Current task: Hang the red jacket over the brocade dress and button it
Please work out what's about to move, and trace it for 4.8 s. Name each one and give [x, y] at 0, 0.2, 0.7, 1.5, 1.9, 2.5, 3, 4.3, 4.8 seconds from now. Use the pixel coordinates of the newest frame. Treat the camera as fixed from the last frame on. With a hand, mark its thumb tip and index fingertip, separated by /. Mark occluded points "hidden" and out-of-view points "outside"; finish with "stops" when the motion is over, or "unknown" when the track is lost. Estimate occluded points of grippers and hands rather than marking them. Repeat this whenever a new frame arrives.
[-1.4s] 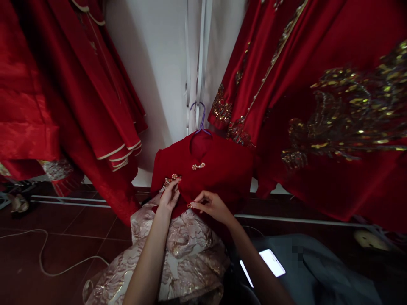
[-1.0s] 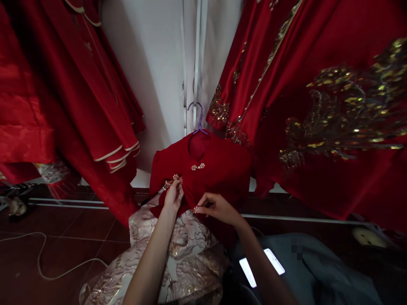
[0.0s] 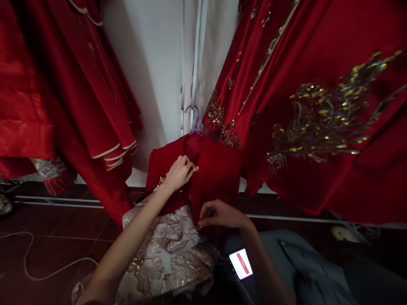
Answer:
red jacket: [198, 176] [199, 178] [200, 174] [192, 152] [153, 200] [151, 194] stops
pink-gold brocade dress: [169, 250] [169, 250] [169, 250] [169, 250] [183, 224] [183, 223] [179, 226] [180, 229] [182, 229]
left hand: [197, 171]/[196, 169] [196, 171]/[196, 170] [197, 170]/[193, 169] [148, 152]/[149, 149] [154, 190]/[157, 180] [166, 150]/[167, 149] [152, 172]/[152, 174] [199, 178]/[200, 179] [208, 179]/[210, 179]
right hand: [202, 227]/[201, 222] [200, 228]/[199, 223] [196, 222]/[195, 220] [218, 152]/[222, 158] [232, 158]/[231, 160] [235, 157]/[230, 152] [245, 176]/[241, 169] [260, 159]/[257, 157] [243, 149]/[239, 147]

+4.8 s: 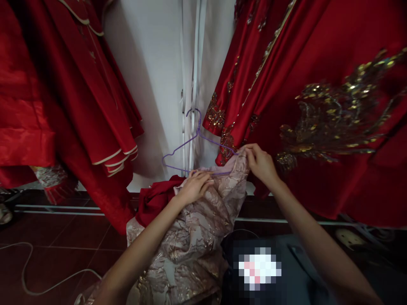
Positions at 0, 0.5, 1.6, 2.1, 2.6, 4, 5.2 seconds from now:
red jacket: [156, 199] [156, 199] [156, 199] [156, 199] [153, 188] [171, 184] [194, 179]
pink-gold brocade dress: [188, 237] [189, 233] [188, 234] [187, 233] [186, 232] [179, 251] [179, 251]
left hand: [212, 184]/[214, 184] [166, 166]/[166, 166] [156, 165]/[156, 164] [155, 167]/[158, 168] [159, 144]/[161, 147] [178, 154]/[178, 156] [185, 162]/[184, 160]
right hand: [247, 152]/[242, 149] [230, 148]/[231, 147] [230, 148]/[230, 147] [226, 152]/[226, 152] [226, 156]/[228, 156] [211, 150]/[210, 143] [197, 161]/[202, 163]

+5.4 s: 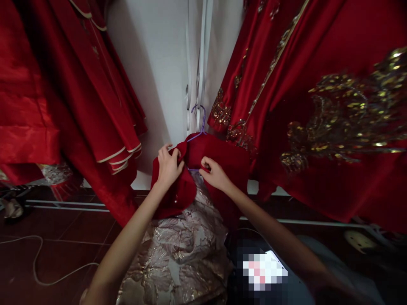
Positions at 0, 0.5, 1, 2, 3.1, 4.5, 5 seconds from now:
left hand: [182, 162]/[181, 158] [201, 179]/[203, 169] [198, 179]/[192, 175] [202, 180]/[203, 176] [187, 182]/[197, 174] [182, 188]/[179, 183] [179, 186]/[176, 181]
right hand: [201, 171]/[205, 169] [203, 178]/[204, 173] [203, 177]/[204, 169] [205, 177]/[203, 168] [201, 192]/[202, 185] [194, 182]/[193, 179] [185, 182]/[184, 180]

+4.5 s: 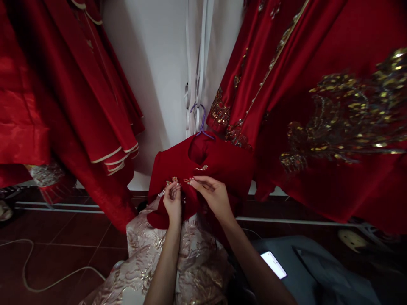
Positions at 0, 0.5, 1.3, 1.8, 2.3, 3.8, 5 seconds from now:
left hand: [179, 189]/[176, 184] [177, 187]/[173, 182] [176, 195]/[174, 191] [183, 208]/[185, 205] [182, 203]/[179, 201] [179, 207]/[177, 201] [173, 182]/[177, 183]
right hand: [192, 184]/[191, 180] [183, 183]/[182, 181] [193, 186]/[188, 185] [197, 216]/[198, 210] [191, 201]/[197, 193] [195, 206]/[192, 202] [193, 200]/[190, 199]

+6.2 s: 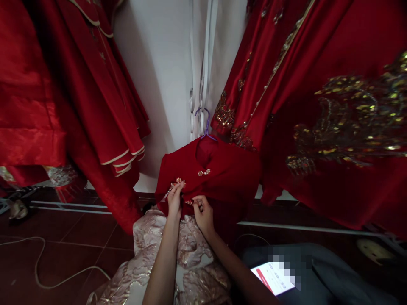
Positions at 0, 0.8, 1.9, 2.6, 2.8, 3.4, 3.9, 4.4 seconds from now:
red jacket: [207, 182] [208, 183] [215, 181] [213, 161] [208, 161] [168, 206] stops
pink-gold brocade dress: [183, 258] [183, 258] [183, 258] [183, 258] [183, 258] [194, 232] [193, 233] [197, 236]
left hand: [182, 185]/[182, 182] [182, 187]/[183, 183] [209, 174]/[209, 173] [171, 159]/[171, 146] [164, 158]/[166, 155] unknown
right hand: [196, 203]/[193, 201] [196, 203]/[193, 202] [202, 203]/[199, 202] [224, 162]/[239, 161] [231, 164]/[244, 159] [242, 158]/[239, 159] [260, 158]/[259, 158] [249, 178]/[245, 177]

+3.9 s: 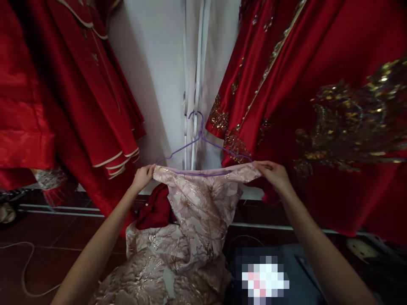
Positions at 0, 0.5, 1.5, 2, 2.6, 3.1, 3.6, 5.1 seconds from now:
red jacket: [155, 209] [155, 209] [155, 209] [155, 209] [155, 209] [155, 209] [148, 200] [169, 188]
pink-gold brocade dress: [186, 235] [190, 240] [187, 241] [187, 241] [188, 239] [187, 239] [188, 239] [187, 243]
left hand: [156, 167]/[155, 173] [193, 176]/[194, 176] [199, 184]/[203, 178] [194, 179]/[199, 178] [157, 172]/[159, 172] [163, 165]/[160, 155] [150, 162]/[150, 166] unknown
right hand: [253, 160]/[252, 160] [241, 180]/[238, 179] [247, 156]/[245, 154] [232, 155]/[231, 153] [237, 151]/[237, 151] [233, 155]/[233, 155] [234, 155]/[233, 155] [205, 177]/[202, 171]

